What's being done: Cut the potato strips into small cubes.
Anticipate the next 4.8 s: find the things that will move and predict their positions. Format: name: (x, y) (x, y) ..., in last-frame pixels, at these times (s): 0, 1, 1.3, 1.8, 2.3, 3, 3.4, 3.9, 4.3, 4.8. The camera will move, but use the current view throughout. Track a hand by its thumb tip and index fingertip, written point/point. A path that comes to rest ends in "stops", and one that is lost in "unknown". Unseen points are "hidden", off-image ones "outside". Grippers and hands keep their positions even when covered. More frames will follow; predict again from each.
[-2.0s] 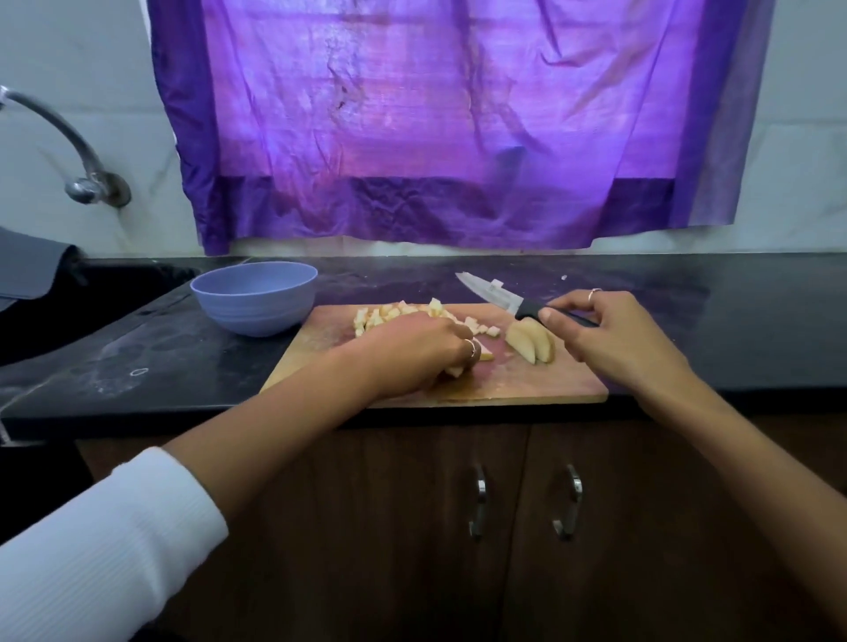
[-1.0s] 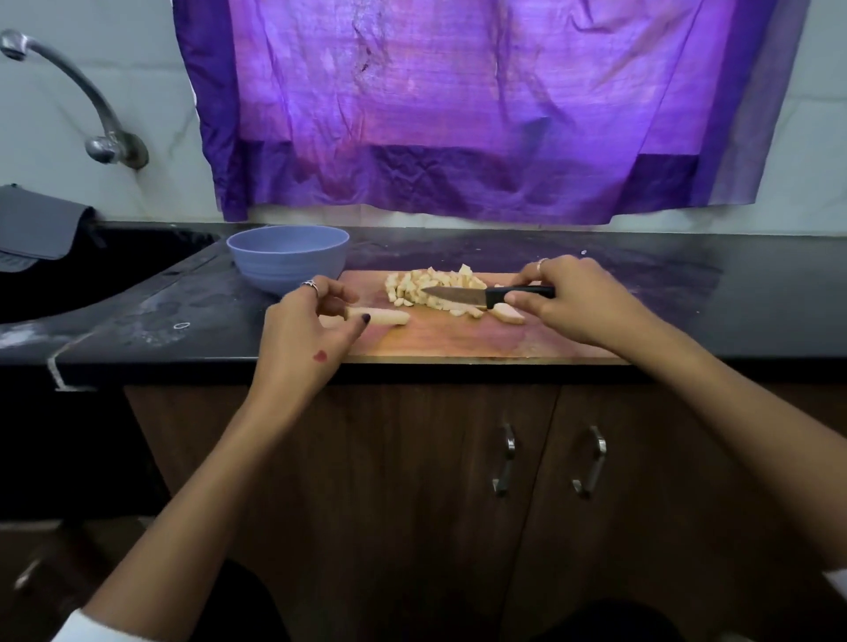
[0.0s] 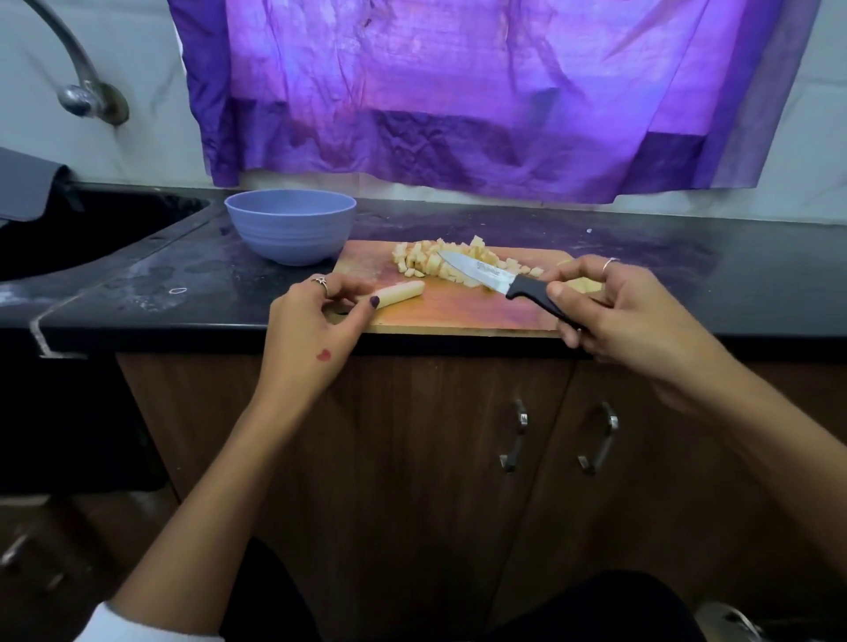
black-handled kitchen knife: (511, 285) (459, 284) (452, 299) (455, 295) (453, 298) (468, 283) (452, 302) (462, 296) (440, 300) (446, 307)
left hand: (374, 294)/(373, 281) (373, 295)/(366, 289) (373, 294)/(364, 287) (385, 301)/(378, 297) (389, 302)/(385, 298) (389, 302)/(384, 296) (389, 301)/(384, 296) (390, 302)/(385, 291) (391, 302)/(387, 292) (393, 300)/(387, 298)
right hand: (547, 282)/(537, 287) (468, 293)/(455, 268) (461, 306)/(450, 281) (466, 303)/(457, 272) (465, 307)/(456, 284) (481, 294)/(473, 267) (462, 308)/(451, 290) (473, 306)/(463, 285) (447, 308)/(438, 289) (454, 313)/(441, 284)

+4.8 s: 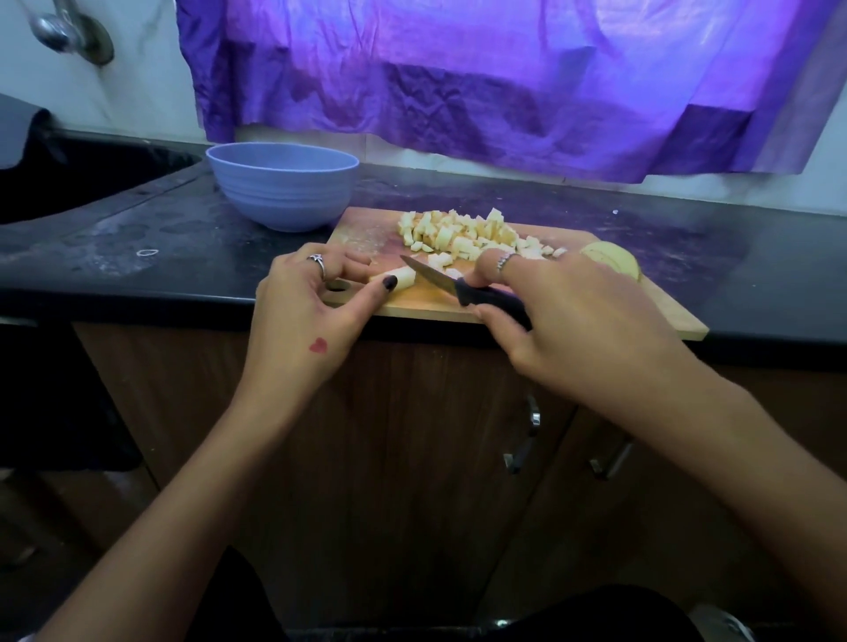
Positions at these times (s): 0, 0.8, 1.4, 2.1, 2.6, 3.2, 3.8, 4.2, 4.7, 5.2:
black-handled kitchen knife: (458, 289) (429, 287) (460, 284) (451, 275) (422, 278) (435, 287) (440, 282) (430, 285) (437, 277) (421, 286)
left hand: (395, 277)/(388, 274) (372, 280)/(371, 285) (383, 265)/(381, 272) (389, 262)/(384, 270) (388, 263)/(388, 265) (390, 263)/(387, 261) (386, 261)/(382, 259) stops
right hand: (468, 296)/(454, 261) (440, 296)/(419, 261) (476, 303)/(456, 259) (456, 278)/(437, 235) (429, 281)/(412, 249) (443, 301)/(428, 259) (450, 293)/(435, 239) (434, 301)/(417, 252) (441, 287)/(426, 237) (425, 295)/(412, 259)

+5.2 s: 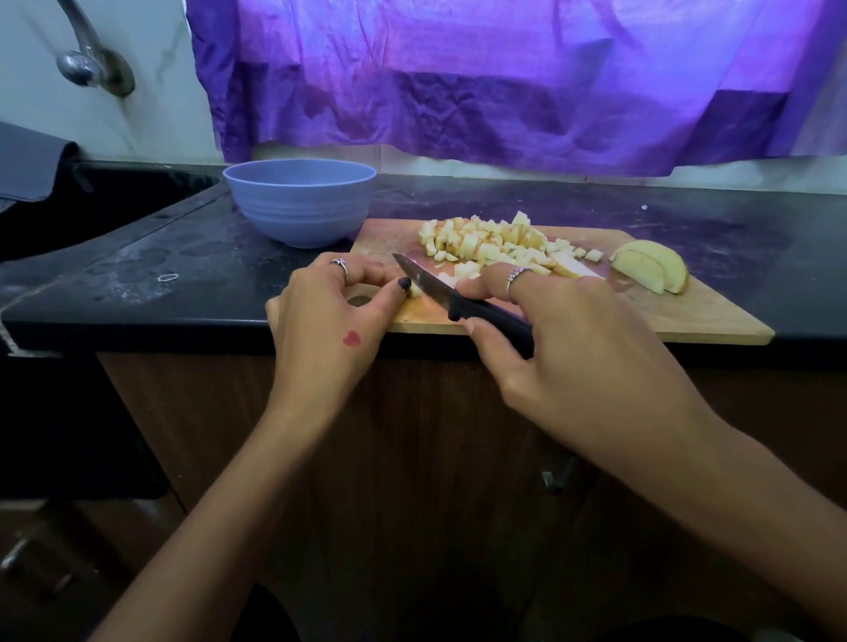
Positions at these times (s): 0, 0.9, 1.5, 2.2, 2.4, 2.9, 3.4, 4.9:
black-handled kitchen knife: (453, 300) (572, 245) (520, 268) (546, 208) (602, 171) (664, 202) (660, 206) (677, 201)
left hand: (409, 270)/(407, 275) (434, 265)/(415, 271) (390, 232)/(394, 235) (398, 243)/(406, 242) (425, 237)/(417, 221) (632, 277)/(601, 258) (605, 274)/(586, 266) (629, 272)/(582, 255)
right hand: (458, 310)/(441, 272) (590, 260)/(592, 239) (547, 252)/(539, 242) (577, 192)/(581, 184) (632, 181)/(631, 193) (682, 216)/(677, 241) (674, 217)/(671, 239) (687, 210)/(677, 234)

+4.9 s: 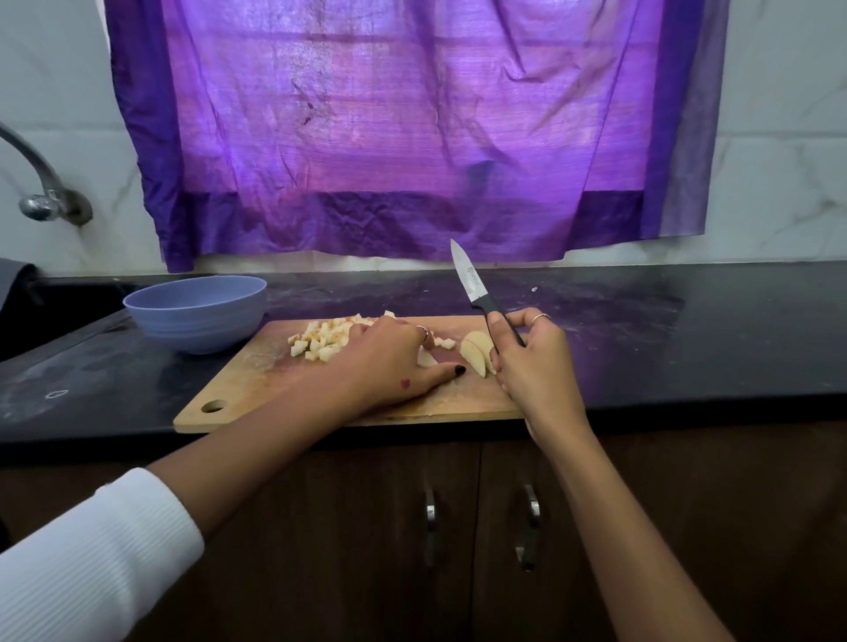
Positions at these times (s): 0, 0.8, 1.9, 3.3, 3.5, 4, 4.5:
black-handled kitchen knife: (483, 302) (481, 303) (348, 361) (336, 362) (339, 355) (335, 360) (333, 364)
flat potato slice with skin edge: (425, 359) (453, 398) (329, 383) stops
left hand: (460, 359)/(435, 344) (466, 407)/(450, 378) (333, 378)/(317, 365) (331, 380)/(319, 368) (329, 381)/(317, 367) (330, 382)/(316, 371) (336, 383)/(319, 376)
right hand: (491, 308)/(490, 327) (489, 311)/(488, 330) (347, 355)/(332, 351) (346, 343)/(326, 350) (349, 336)/(327, 344) (340, 332)/(330, 345) (321, 349)/(334, 353)

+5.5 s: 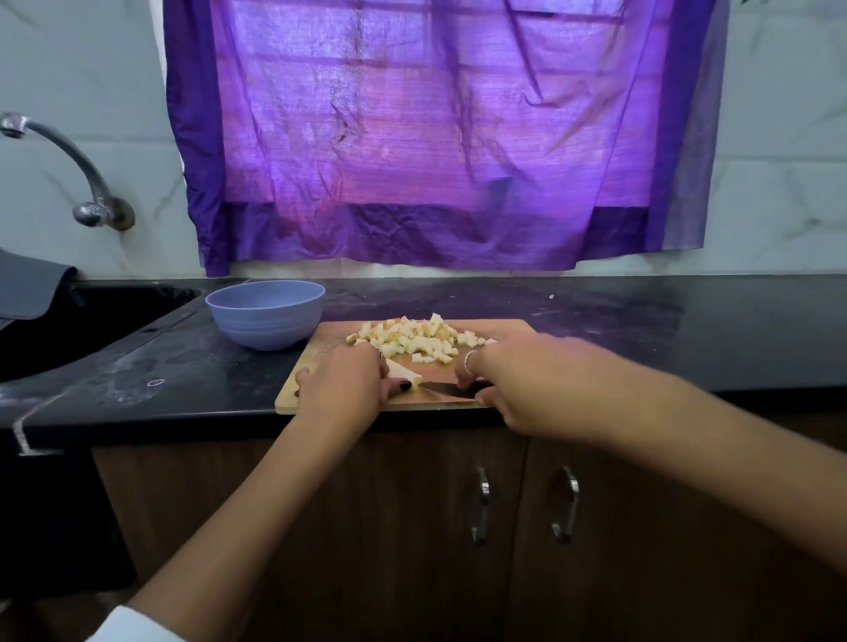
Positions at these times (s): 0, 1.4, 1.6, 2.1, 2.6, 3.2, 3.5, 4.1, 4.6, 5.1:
black-handled kitchen knife: (468, 390) (424, 374) (419, 372) (418, 371) (417, 372) (417, 376) (418, 379) (412, 378) (422, 377) (464, 373)
flat potato slice with skin edge: (402, 375) (395, 378) (394, 377) (398, 380) (400, 379) (398, 379) (397, 379) (396, 378) (388, 385) (382, 373)
left hand: (405, 373)/(387, 378) (402, 373)/(388, 371) (395, 373)/(383, 363) (395, 373)/(385, 360) (377, 373)/(397, 344) (372, 360)/(399, 346) (376, 359)/(400, 343) (355, 360)/(393, 348) (357, 365)/(382, 349) (384, 371)/(378, 377)
right hand: (475, 390)/(448, 376) (420, 368)/(402, 354) (416, 362)/(398, 352) (413, 367)/(398, 363) (420, 370)/(444, 382) (417, 374)/(444, 396) (418, 378)/(446, 394) (410, 387)/(436, 403) (424, 396)/(425, 386) (462, 364)/(497, 397)

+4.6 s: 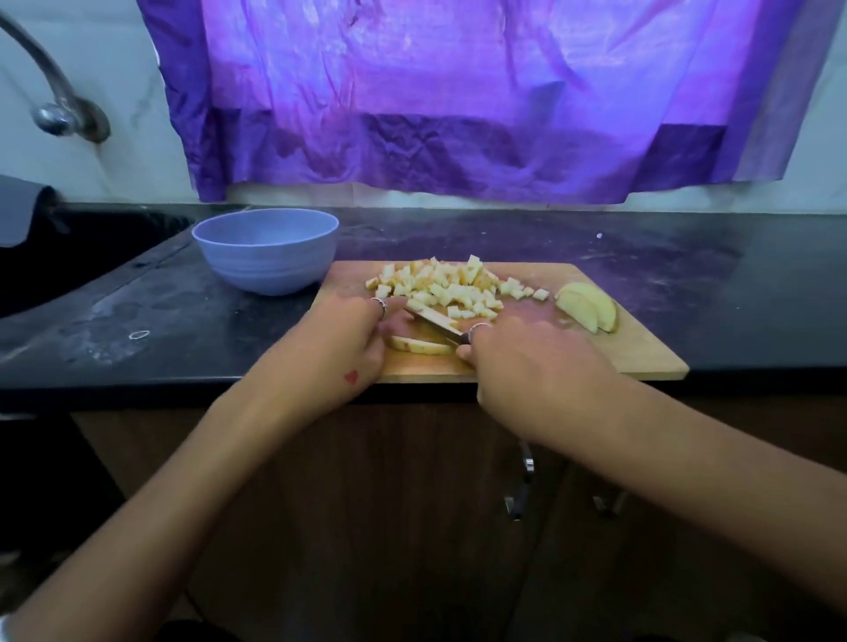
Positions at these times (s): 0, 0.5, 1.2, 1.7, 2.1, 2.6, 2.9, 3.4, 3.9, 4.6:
black-handled kitchen knife: (463, 339) (524, 341) (441, 330) (436, 340) (432, 336) (413, 331) (434, 344) (426, 338) (406, 334) (416, 339)
flat potato slice with skin edge: (420, 345) (413, 333) (394, 333) (391, 330) (390, 331) (389, 332) (387, 333) (383, 337) stops
left hand: (383, 322)/(411, 301) (416, 330)/(407, 336) (392, 326)/(390, 332) (394, 326)/(390, 341) (395, 324)/(386, 340) (390, 329)/(383, 342) (387, 327)/(379, 343) (370, 333)/(371, 333) (375, 336)/(378, 350) (377, 334)/(378, 346)
right hand: (467, 364)/(466, 349) (522, 329)/(569, 375) (433, 314)/(473, 354) (432, 329)/(465, 355) (426, 325)/(460, 361) (418, 328)/(437, 341) (438, 340)/(458, 356) (416, 320)/(454, 365) (406, 332)/(429, 358) (411, 326)/(451, 370)

